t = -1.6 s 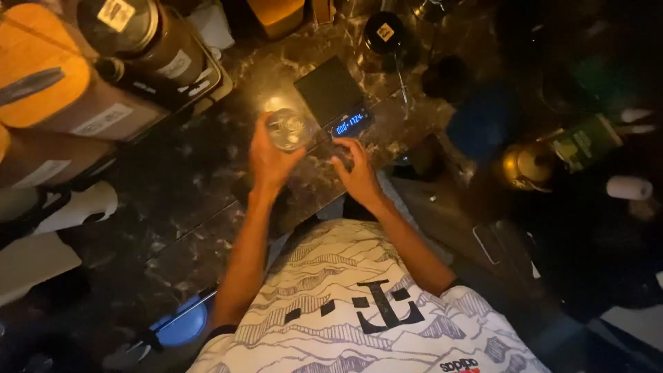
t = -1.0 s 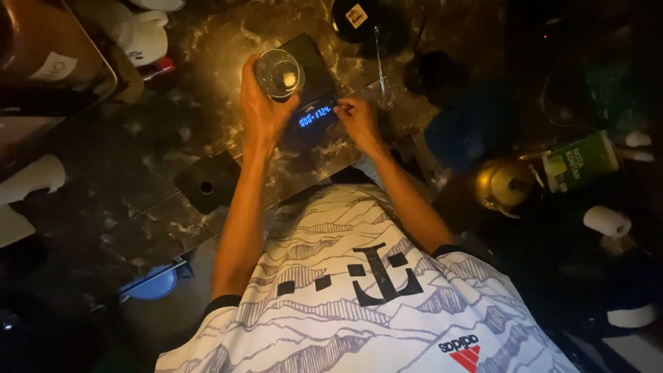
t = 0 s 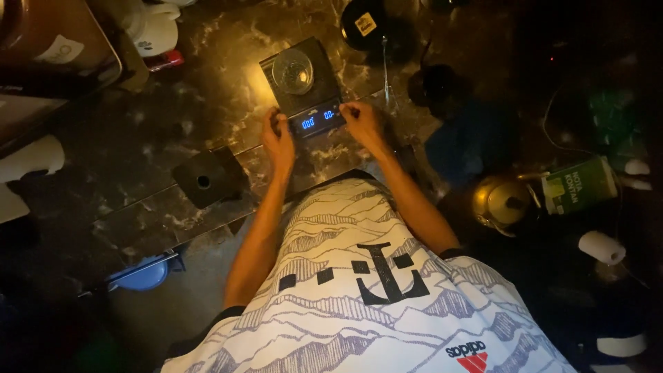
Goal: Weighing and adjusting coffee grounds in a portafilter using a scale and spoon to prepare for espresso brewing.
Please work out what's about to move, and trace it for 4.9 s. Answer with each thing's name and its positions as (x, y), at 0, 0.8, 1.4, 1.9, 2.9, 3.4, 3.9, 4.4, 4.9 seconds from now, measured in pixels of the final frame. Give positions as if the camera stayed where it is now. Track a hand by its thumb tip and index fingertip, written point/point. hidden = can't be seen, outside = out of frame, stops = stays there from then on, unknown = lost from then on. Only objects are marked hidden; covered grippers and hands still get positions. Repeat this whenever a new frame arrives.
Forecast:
left hand: (283, 115)/(275, 109) (281, 116)/(281, 112) (284, 117)/(281, 111) (284, 117)/(280, 111) (280, 118)/(280, 113) (282, 120)/(281, 114) (279, 121)/(280, 118) (385, 115)/(378, 102) (415, 103)/(408, 86)
right hand: (342, 106)/(342, 107) (342, 103)/(339, 105) (338, 103)/(339, 105) (335, 106)/(341, 107) (347, 102)/(350, 112) (334, 107)/(343, 105) (341, 103)/(349, 107) (498, 19)/(507, 7) outside

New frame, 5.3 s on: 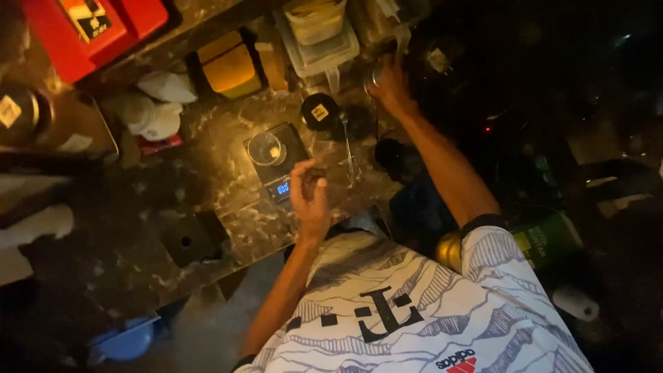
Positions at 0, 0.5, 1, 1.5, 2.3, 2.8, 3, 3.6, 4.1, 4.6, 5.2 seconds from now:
metal coffee filter cup: (377, 83) (297, 104) (241, 141) (246, 148) (249, 149) (257, 147) stops
round metal filter lid: (338, 87) (302, 98) (250, 136) (251, 145) (330, 155) (323, 167) (318, 169) stops
perforated metal press disc: hidden hidden hidden hidden (250, 149) (268, 146) (262, 145) (241, 171) stops
square black coffee tin: (193, 238) (193, 238) (193, 238) (193, 238) (193, 238) (193, 238) (193, 238) (193, 238) (190, 236) (210, 237) (210, 236)
square black tin lid: (185, 241) (185, 241) (185, 241) (185, 241) (185, 241) (185, 241) (185, 241) (185, 241) (185, 241) (196, 235) (226, 185)
left hand: (320, 179)/(316, 164) (228, 210)/(227, 203) (244, 177)/(217, 156) (263, 171)/(234, 139) (259, 163)/(240, 144) (249, 148)/(251, 151) (244, 148)/(250, 137) (234, 176)/(234, 176) (167, 235)/(145, 228) (213, 264)/(175, 228) (214, 265)/(171, 229)
right hand: (368, 88)/(379, 61) (299, 120)/(297, 69) (252, 157)/(231, 115) (255, 164)/(235, 130) (330, 147)/(331, 142) (329, 169)/(335, 155) (328, 165)/(337, 155) (273, 196)/(262, 199) (194, 238)/(184, 211) (209, 261)/(175, 226) (219, 214)/(214, 171)

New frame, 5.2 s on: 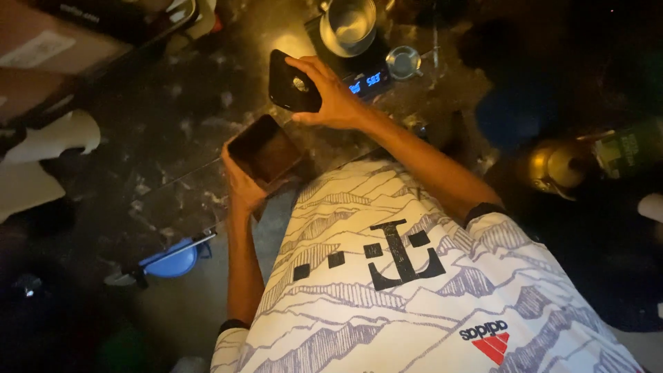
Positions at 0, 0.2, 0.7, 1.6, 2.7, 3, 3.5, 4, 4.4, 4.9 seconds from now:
square black coffee tin: (264, 151) (233, 153) (266, 110) (323, 106) (361, 27) (365, 29) (377, 28) (331, 14) (307, 15) (257, 15)
square black tin lid: (295, 83) (289, 102) hidden hidden (318, 142) (318, 142) (318, 142) hidden hidden hidden
long metal spoon: (435, 41) (435, 41) (435, 41) hidden (413, 45) (422, 41) (438, 52) (385, 51) (383, 9) outside
left hand: (290, 179)/(235, 138) (263, 183)/(199, 143) (297, 130)/(222, 101) (347, 139)/(286, 86) (375, 65)/outside (381, 76)/(320, 2) (368, 74)/outside (328, 58)/outside (335, 52)/(254, 10) (307, 54)/(201, 20)
right hand: (294, 119)/(287, 60) (289, 134)/(279, 82) (315, 156)/(310, 107) (431, 42)/(431, 50) (403, 38)/(389, 36) (415, 45)/(401, 38) (426, 36)/(422, 39) (392, 43)/(383, 53) outside outside

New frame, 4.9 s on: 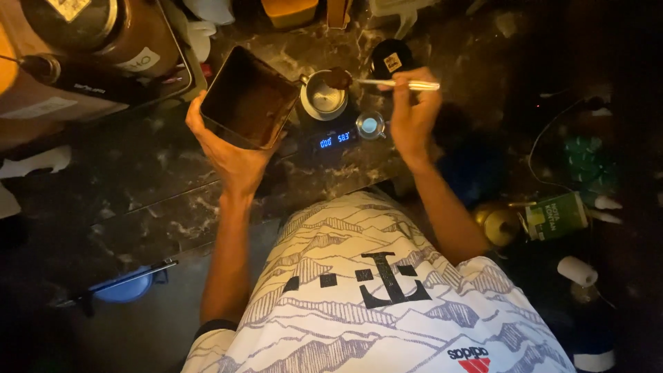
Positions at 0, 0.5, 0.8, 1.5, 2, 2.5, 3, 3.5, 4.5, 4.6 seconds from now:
square black coffee tin: (249, 98) (259, 102) (268, 107) (291, 116) (287, 114) (289, 124) (275, 110) (268, 102) (260, 119) (259, 120)
long metal spoon: (381, 82) (354, 101) (355, 96) (321, 128) (333, 120) (335, 128) (316, 135) (339, 111) (348, 105) (350, 102)
left hand: (287, 129)/(201, 98) (290, 119)/(207, 97) (293, 125)/(221, 97) (313, 138)/(246, 110) (309, 132)/(245, 108) (312, 148)/(248, 125) (299, 131)/(222, 112) (294, 123)/(213, 109) (297, 146)/(209, 125) (296, 146)/(208, 126)
right hand: (400, 76)/(395, 79) (361, 104)/(354, 103) (359, 94)/(354, 97) (329, 133)/(322, 135) (362, 152)/(349, 152) (339, 129)/(332, 134) (331, 128)/(323, 135) (362, 104)/(352, 111) (354, 108)/(346, 109) (355, 105)/(349, 104)

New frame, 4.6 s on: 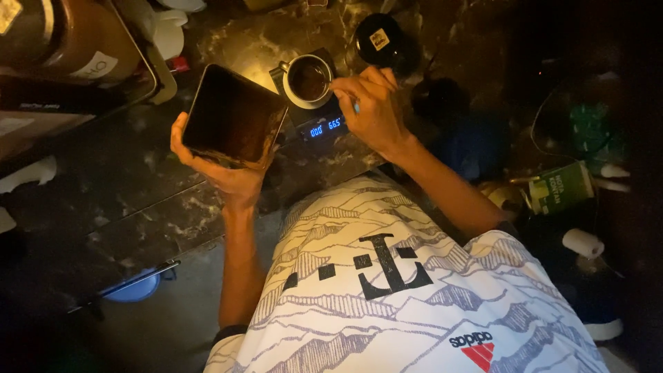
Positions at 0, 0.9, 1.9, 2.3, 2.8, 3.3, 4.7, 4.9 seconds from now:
square black coffee tin: (234, 116) (272, 123) (237, 124) (260, 142) (262, 148) (268, 147) (229, 197) (203, 188)
long metal spoon: (333, 87) (319, 120) (352, 87) (312, 128) (291, 153) (300, 150) (252, 211) (225, 190)
left hand: (278, 140)/(178, 128) (293, 151)/(219, 129) (270, 134)/(187, 128) (288, 155)/(215, 138) (302, 168)/(220, 142) (303, 163)/(231, 142) (280, 207)/(198, 209) (246, 201)/(167, 209)
right hand: (339, 90)/(333, 89) (326, 116)/(320, 122) (351, 84)/(347, 88) (324, 121)/(317, 122) (353, 121)/(351, 106) (350, 128)/(346, 116) (362, 124)/(357, 108) (354, 119)/(357, 99)

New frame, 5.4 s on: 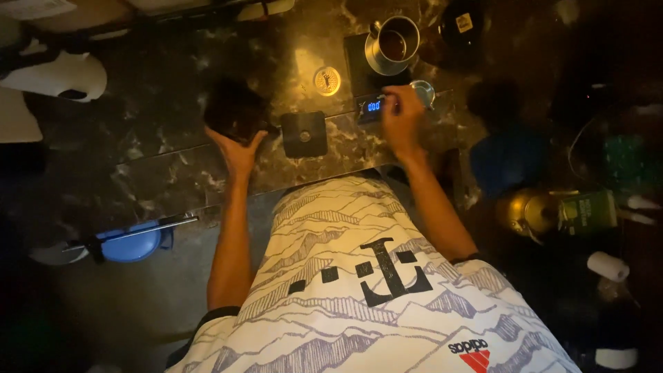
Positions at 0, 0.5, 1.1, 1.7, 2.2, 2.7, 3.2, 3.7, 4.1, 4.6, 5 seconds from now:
round metal filter lid: (422, 94) (422, 94) (422, 94) hidden hidden hidden hidden hidden (418, 96) (429, 97) (307, 101)
perforated metal press disc: (326, 81) (324, 83) (416, 21) (423, 20) (405, 35) (394, 42) (390, 45) (398, 43) stops
square black coffee tin: (235, 111) (231, 97) stops
left hand: (264, 135)/(207, 124) (253, 131)/(184, 112) (319, 122)/(286, 94) (370, 67)/(357, 37) (383, 63)/(370, 13) (390, 67)/(377, 17) (388, 66)/(379, 21) (385, 64)/(364, 20) (389, 95)/(381, 69) (358, 103)/(350, 81) (308, 115)/(299, 101)
right hand: (390, 96)/(384, 91) (323, 83)/(323, 85) (423, 30)/(423, 28) (422, 26)/(423, 23) (408, 38)/(410, 28) (388, 45)/(390, 35) (387, 47)/(388, 46) (412, 31)/(417, 17) (413, 113)/(429, 77) (421, 108)/(448, 78) (305, 117)/(308, 90)

